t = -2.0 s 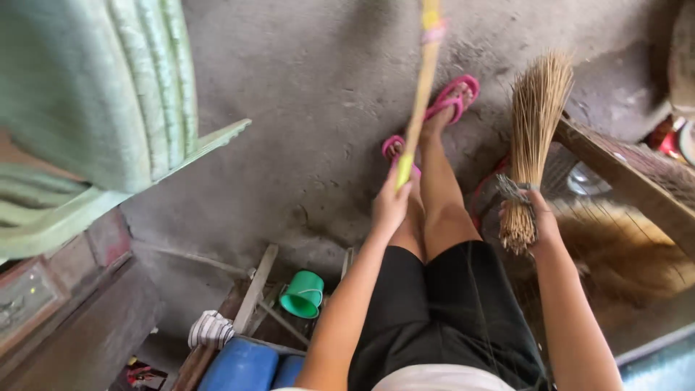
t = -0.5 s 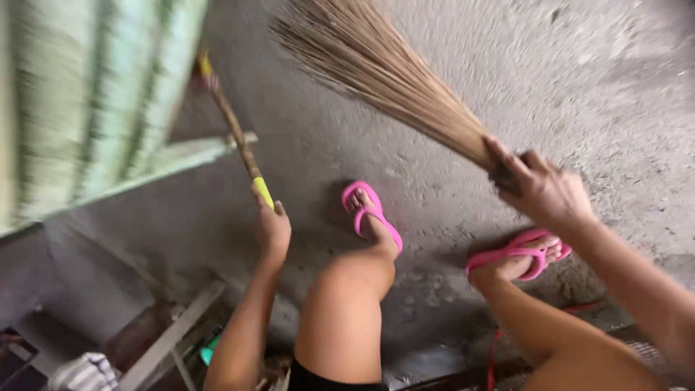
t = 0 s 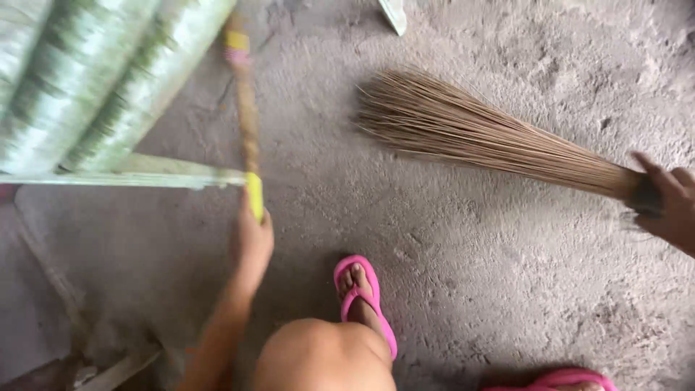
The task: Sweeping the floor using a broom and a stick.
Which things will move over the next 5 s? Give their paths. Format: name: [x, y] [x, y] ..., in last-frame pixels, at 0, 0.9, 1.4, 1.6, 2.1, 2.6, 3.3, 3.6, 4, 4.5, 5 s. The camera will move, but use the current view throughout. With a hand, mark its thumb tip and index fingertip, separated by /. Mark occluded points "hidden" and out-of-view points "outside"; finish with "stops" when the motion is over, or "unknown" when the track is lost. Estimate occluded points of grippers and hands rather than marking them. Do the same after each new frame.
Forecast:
soft broom with wooden handle and yellow grip: [247, 114] [302, 42] [368, 155] [311, 134] [446, 179] [508, 60] [480, 0] [682, 123] outside outside outside
bundled stick broom: [521, 150] hidden hidden hidden outside outside outside outside [637, 240] outside outside
left hand: [262, 212]/[239, 190] [262, 145]/[256, 102] [305, 283]/[299, 238] [276, 284]/[261, 246] [323, 309]/[330, 265] [388, 173]/[394, 112] [418, 145]/[410, 92] [496, 213]/[517, 154] [465, 98]/[469, 49] [497, 101]/[513, 40] [569, 221]/[620, 172]

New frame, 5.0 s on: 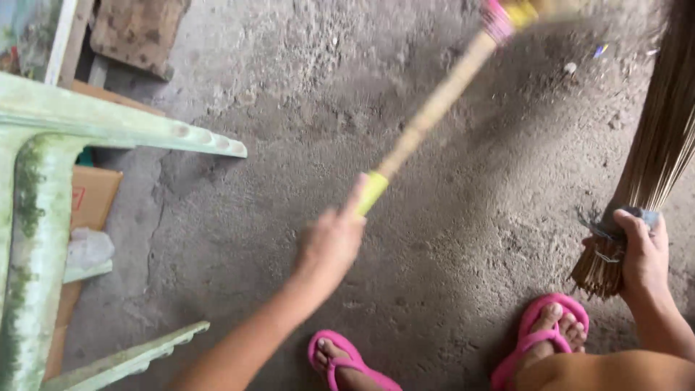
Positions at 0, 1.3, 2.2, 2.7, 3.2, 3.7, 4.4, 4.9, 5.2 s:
soft broom with wooden handle and yellow grip: [439, 101] [562, 121] [219, 170] [430, 168] [578, 221] [258, 316] outside outside outside
bundled stick broom: [662, 130] outside [600, 160] outside hidden hidden hidden hidden outside
left hand: [358, 219]/[354, 174] [436, 247]/[440, 194] [195, 262]/[177, 225] [358, 313]/[359, 242] outside outside outside outside [547, 110]/[506, 121]
right hand: [615, 215]/[619, 216] [665, 298]/[669, 290] [603, 249]/[604, 244] [681, 80]/[678, 87] unknown

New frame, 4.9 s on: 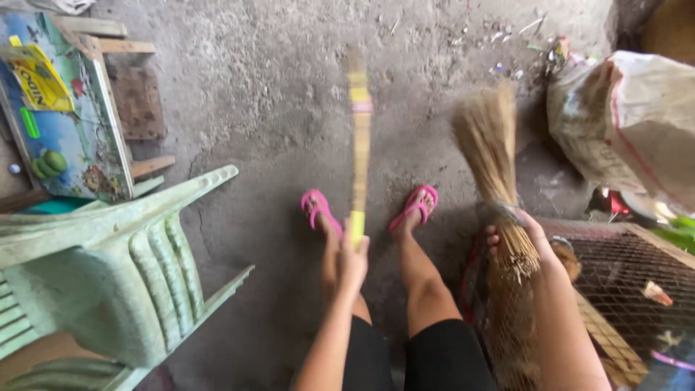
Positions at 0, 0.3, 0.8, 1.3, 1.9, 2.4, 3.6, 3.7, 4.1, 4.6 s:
soft broom with wooden handle and yellow grip: [361, 152] [317, 145] [227, 156] [262, 99] [238, 71] [216, 15] outside [172, 10] outside outside
bundled stick broom: [496, 179] [405, 161] [327, 130] [352, 82] [271, 31] outside outside outside outside outside
left hand: [366, 230]/[348, 210] [342, 185]/[335, 185] [256, 211]/[242, 203] [251, 164]/[247, 150] [263, 124]/[258, 126] [214, 92]/[206, 77] [152, 71]/[148, 54] [122, 80]/[121, 63] [100, 20]/[96, 16] [57, 12]/[61, 18]
right hand: [509, 198]/[490, 205] [418, 206]/[420, 206] [341, 188]/[359, 168] [353, 141]/[377, 128] [289, 84]/[309, 75] [434, 57]/[468, 52] [157, 6]/outside outside [288, 44]/[317, 51] [203, 29]/[234, 24]

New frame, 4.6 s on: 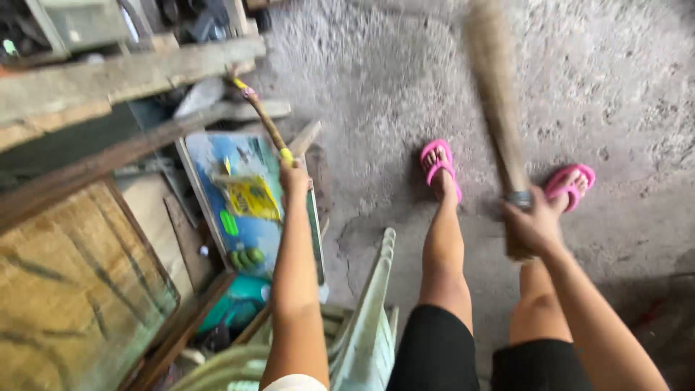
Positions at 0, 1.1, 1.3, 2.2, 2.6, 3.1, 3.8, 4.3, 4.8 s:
soft broom with wooden handle and yellow grip: [267, 122] [445, 68] [391, 46] outside outside [661, 60] [571, 6] [578, 35] outside
bundled stick broom: [503, 136] [589, 116] [603, 81] outside outside [589, 82] [287, 126] [370, 73] [446, 11]
left hand: [303, 156]/[302, 158] [425, 170]/[409, 140] [419, 115]/[394, 107] [681, 54]/[665, 18] outside [581, 144]/[575, 170] [313, 130]/[307, 128] [384, 104]/[388, 105] [458, 60]/[456, 71]
right hand: [503, 201]/[528, 185] [570, 187]/[591, 166] [601, 162]/[625, 146] outside outside [582, 200]/[564, 184] [546, 149]/[548, 140] [550, 137]/[549, 127] [569, 116]/[573, 112]

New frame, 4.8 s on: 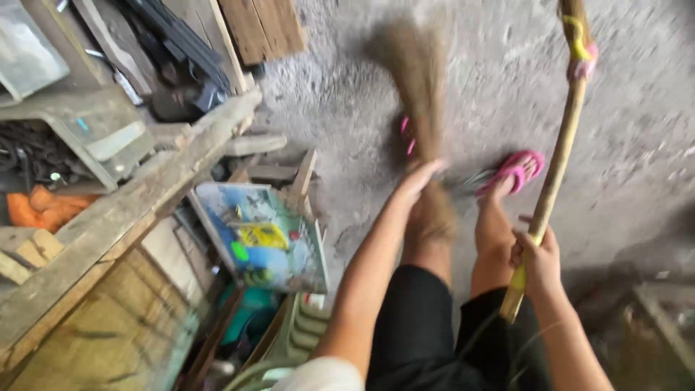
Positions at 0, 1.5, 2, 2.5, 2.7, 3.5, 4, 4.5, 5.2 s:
soft broom with wooden handle and yellow grip: [560, 154] outside outside outside outside outside outside outside outside
bundled stick broom: [425, 130] outside outside outside outside outside outside outside outside
left hand: [436, 174]/[434, 175] outside outside outside outside outside outside outside outside
right hand: [515, 241]/[519, 232] outside outside outside outside outside outside outside outside

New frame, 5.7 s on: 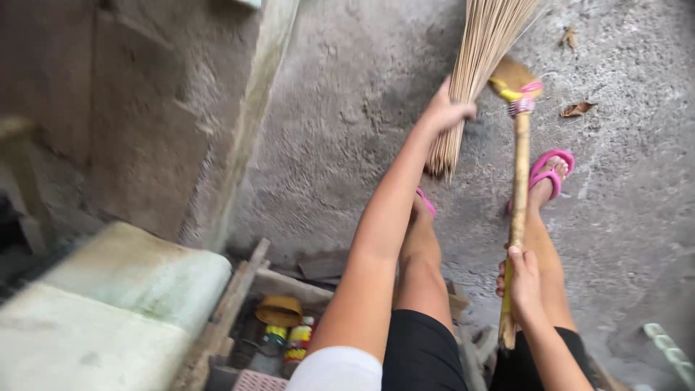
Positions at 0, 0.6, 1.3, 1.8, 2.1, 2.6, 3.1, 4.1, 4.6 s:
soft broom with wooden handle and yellow grip: [520, 179] [600, 76] outside [691, 3] [666, 21] outside outside [577, 208] outside
bundled stick broom: [472, 71] outside outside outside outside outside outside [680, 32] outside
left hand: [470, 110]/[450, 78] [520, 55]/[489, 44] outside outside outside outside outside outside outside
right hand: [508, 249]/[502, 252] [573, 168]/[551, 169] [662, 85]/[631, 82] [630, 31]/[605, 30] [609, 24]/[585, 23] [673, 21]/[638, 21] [678, 42]/[646, 37] [564, 183]/[552, 173] outside

